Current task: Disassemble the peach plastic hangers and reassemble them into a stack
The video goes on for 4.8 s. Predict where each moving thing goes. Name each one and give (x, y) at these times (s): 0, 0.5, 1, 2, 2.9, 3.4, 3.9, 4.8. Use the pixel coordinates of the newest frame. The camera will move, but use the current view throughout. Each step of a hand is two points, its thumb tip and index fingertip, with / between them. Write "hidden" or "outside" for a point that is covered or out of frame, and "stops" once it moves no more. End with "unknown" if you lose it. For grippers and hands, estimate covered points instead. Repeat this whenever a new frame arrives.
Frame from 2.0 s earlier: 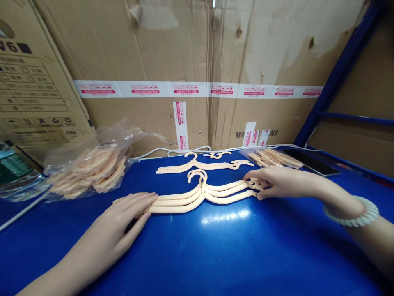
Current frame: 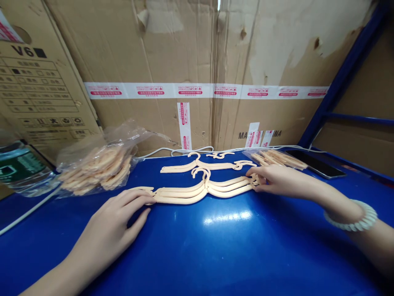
peach hanger end piece: (220, 155) (220, 155) (220, 155) (220, 155) (220, 155) (216, 154) (216, 151) (160, 209)
left hand: (152, 210)/(157, 202) (156, 224)/(171, 217) (158, 233)/(173, 235) (158, 234)/(175, 236) (169, 234)/(176, 240) (180, 235)/(189, 238) (178, 233)/(188, 236) (168, 200)/(168, 211)
right hand: (255, 186)/(247, 178) (259, 185)/(250, 178) (257, 188)/(250, 182) (252, 181)/(248, 179) (234, 154)/(230, 154) (213, 157)/(214, 152) (220, 150)/(214, 152) (215, 166)/(208, 159)

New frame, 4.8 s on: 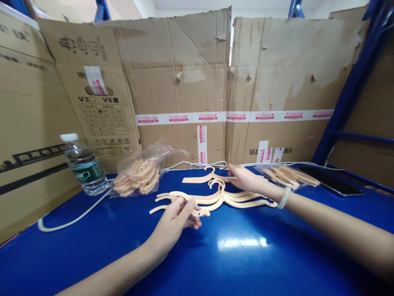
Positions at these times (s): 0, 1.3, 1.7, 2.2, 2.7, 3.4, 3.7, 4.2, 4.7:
peach plastic hanger: (213, 176) (234, 182) (234, 181) (231, 183) (233, 181) (231, 184) (228, 179) (230, 168) (222, 203)
peach hanger end piece: (192, 206) (172, 189) (173, 189) (172, 190) (171, 190) (168, 193) (167, 193) (172, 181) (166, 221)
left hand: (199, 198)/(196, 209) (185, 193)/(178, 197) (184, 193)/(178, 198) (190, 193)/(185, 200) (189, 192)/(184, 199) (188, 197)/(178, 199) (189, 195)/(178, 199) (206, 220)/(208, 210) (223, 270)/(233, 247)
right hand: (229, 178)/(224, 172) (246, 190)/(245, 189) (246, 189)/(245, 190) (247, 190)/(245, 190) (247, 190)/(246, 188) (248, 192)/(245, 191) (247, 192)/(244, 191) (246, 187)/(245, 186) (247, 213)/(249, 215)

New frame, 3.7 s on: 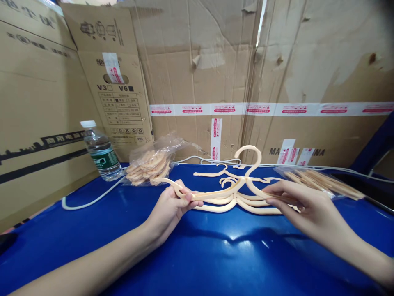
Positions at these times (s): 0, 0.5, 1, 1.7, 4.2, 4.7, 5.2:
peach plastic hanger: (244, 179) (248, 167) (235, 205) (236, 202) stops
peach hanger end piece: (175, 187) (181, 175) (172, 217) (176, 210) stops
left hand: (200, 193)/(187, 196) (218, 225)/(220, 213) (235, 287)/(248, 261) (227, 267)/(237, 238) unknown
right hand: (269, 198)/(265, 196) (269, 192)/(266, 190) (265, 222)/(268, 224) (268, 212)/(265, 212) (267, 210)/(264, 213) (266, 210)/(263, 213) (264, 198)/(263, 197)

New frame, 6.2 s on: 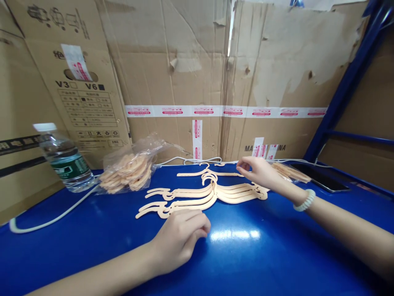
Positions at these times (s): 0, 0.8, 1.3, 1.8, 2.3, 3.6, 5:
peach plastic hanger: (207, 170) (207, 170) (207, 170) (207, 170) (207, 171) (221, 166) (226, 199)
peach hanger end piece: (220, 164) (219, 163) (222, 161) (196, 211) (182, 203) (162, 194) (158, 195)
left hand: (200, 225)/(206, 237) (211, 248)/(199, 256) (209, 248)/(205, 253) (206, 211)/(206, 228) (195, 197)/(194, 205) (191, 198)/(183, 197) (177, 200)/(174, 205)
right hand: (238, 167)/(238, 169) (217, 166)/(219, 163) (223, 160)/(224, 161) (209, 225)/(214, 223) (218, 173)/(218, 180) (244, 180)/(245, 180) (248, 198)/(245, 195)

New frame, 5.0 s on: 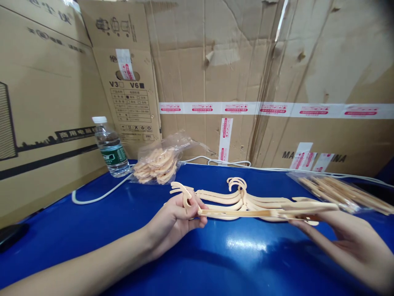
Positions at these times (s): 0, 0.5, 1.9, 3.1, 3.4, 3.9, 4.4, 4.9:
stack of peach plastic hangers: (243, 197) (243, 197) (243, 197) (238, 173) stops
peach plastic hanger: (244, 206) (244, 206) (244, 206) (237, 177) stops
peach plastic hanger: (262, 214) (263, 218) (245, 209) (236, 181) (238, 182) stops
peach hanger end piece: (187, 196) (184, 195) (179, 217) (189, 182) stops
left hand: (206, 205)/(202, 209) (206, 205)/(197, 207) (228, 282)/(238, 251) (218, 210)/(220, 184) (216, 206)/(214, 180) (215, 233)/(224, 214) (213, 230)/(223, 212) (211, 230)/(222, 214)
right hand: (297, 221)/(292, 215) (293, 225)/(285, 219) (280, 227)/(278, 229) (249, 188)/(250, 174) (254, 190)/(253, 174) (280, 211)/(268, 202) (287, 220)/(268, 203) (287, 213)/(273, 207)

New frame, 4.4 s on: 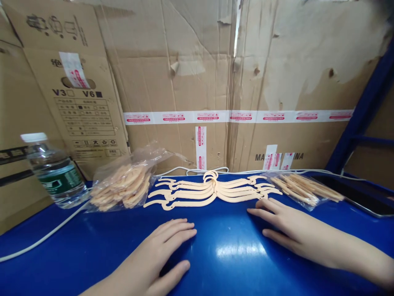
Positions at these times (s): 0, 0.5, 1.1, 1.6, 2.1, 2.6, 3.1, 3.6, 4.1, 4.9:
peach plastic hanger: (215, 194) (215, 194) (215, 194) (219, 199) (227, 180) (218, 198) (213, 200) (218, 204) (214, 200) (219, 242)
peach hanger end piece: (164, 204) (164, 204) (164, 204) (165, 205) (168, 197) (176, 207) (178, 229) (178, 221) (175, 218) (177, 217)
left hand: (186, 262)/(199, 234) (185, 262)/(198, 236) (184, 264)/(199, 239) (184, 257)/(197, 236) (179, 230)/(183, 218) (180, 239)/(177, 200) (181, 237)/(187, 220) (181, 228)/(185, 218) (179, 224)/(181, 213) (180, 222)/(178, 230)
right hand: (263, 229)/(244, 212) (262, 221)/(250, 216) (258, 208)/(247, 195) (256, 212)/(256, 215) (262, 202)/(257, 196) (259, 215)/(251, 212) (259, 218)/(245, 213) (279, 208)/(256, 202) (260, 204)/(256, 180) (254, 215)/(243, 206)

